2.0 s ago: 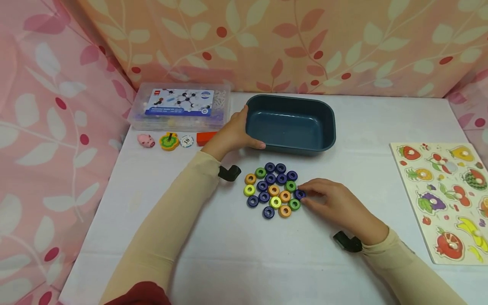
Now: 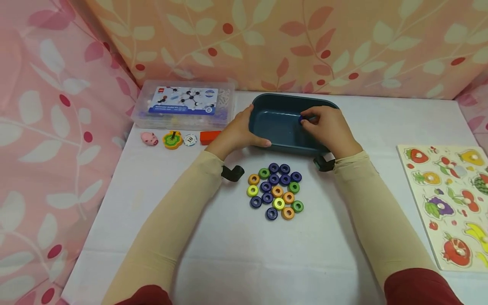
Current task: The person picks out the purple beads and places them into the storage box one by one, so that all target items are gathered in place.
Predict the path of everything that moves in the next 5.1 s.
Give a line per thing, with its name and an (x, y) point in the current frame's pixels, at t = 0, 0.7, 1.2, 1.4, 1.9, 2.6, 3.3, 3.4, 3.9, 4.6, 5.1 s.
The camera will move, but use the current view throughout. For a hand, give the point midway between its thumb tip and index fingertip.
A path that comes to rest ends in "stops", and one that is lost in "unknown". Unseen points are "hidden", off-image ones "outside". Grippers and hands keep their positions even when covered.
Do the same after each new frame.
purple ring bead: (296, 177) (296, 177) (296, 177) (295, 177) (296, 177) (299, 127) (300, 130) stops
purple ring bead: (271, 213) (271, 213) (271, 213) (271, 213) (271, 213) (271, 213) (271, 213) (271, 213) (271, 213) (278, 183) (308, 135)
right hand: (301, 118) (303, 132) (297, 178) (295, 179) (296, 179) (302, 127) (297, 130) (289, 141) (268, 216) (278, 187) (304, 135)

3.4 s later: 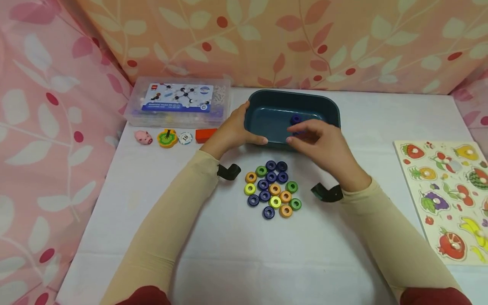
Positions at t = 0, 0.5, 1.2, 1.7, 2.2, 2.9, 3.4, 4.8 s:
purple ring bead: (268, 213) (268, 212) (275, 182) (305, 132) (304, 136) (303, 142) stops
purple ring bead: (253, 200) (253, 200) (253, 200) (253, 200) (253, 200) (253, 200) (252, 200) (285, 133)
right hand: (285, 139) (266, 216) (275, 186) (301, 132) (306, 129) (253, 203) (252, 206) (288, 127)

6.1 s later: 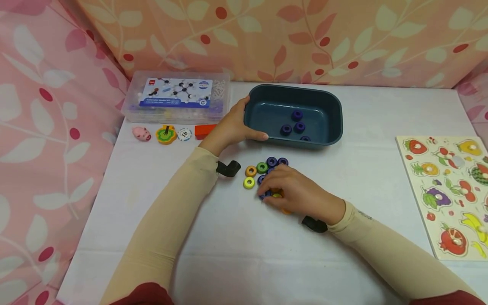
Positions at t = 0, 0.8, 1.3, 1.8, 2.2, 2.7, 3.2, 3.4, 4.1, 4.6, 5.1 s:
purple ring bead: (265, 194) (285, 124) (274, 125) stops
purple ring bead: (283, 162) (283, 162) (283, 162) (283, 162) (283, 162) (282, 162) (295, 120) (287, 115) (285, 120) stops
right hand: (261, 200) (284, 123) (274, 120) (287, 147) (283, 165) (284, 165) (295, 119) (289, 114) (291, 121) (282, 176) (280, 180)

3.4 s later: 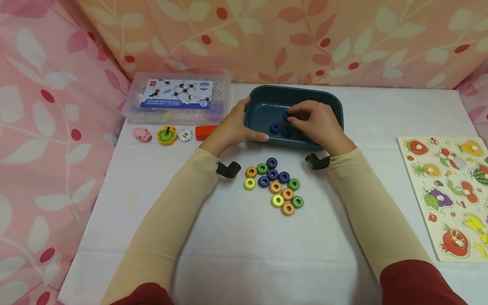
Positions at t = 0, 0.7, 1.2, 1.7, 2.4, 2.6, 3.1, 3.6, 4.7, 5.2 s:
purple ring bead: (284, 177) (284, 177) (284, 177) (283, 176) (280, 113) (275, 114) (271, 120) stops
purple ring bead: (272, 163) (272, 163) (272, 163) (272, 163) (272, 163) (272, 163) (272, 163) (272, 163) (276, 132) (265, 125)
right hand: (289, 115) (292, 122) (283, 177) (280, 180) (279, 112) (274, 110) (282, 112) (275, 160) (276, 131) (266, 123)

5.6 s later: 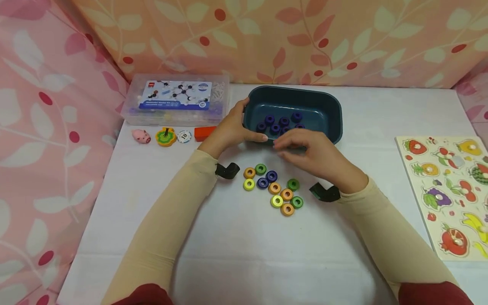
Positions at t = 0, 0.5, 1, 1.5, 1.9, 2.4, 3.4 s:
purple ring bead: (271, 176) (271, 177) (281, 160) (309, 117) stops
purple ring bead: (262, 183) (262, 183) (262, 183) (262, 183) (262, 183) (262, 183) (284, 150)
right hand: (275, 153) (270, 181) (282, 163) (309, 117) (310, 109) (266, 179) (285, 152)

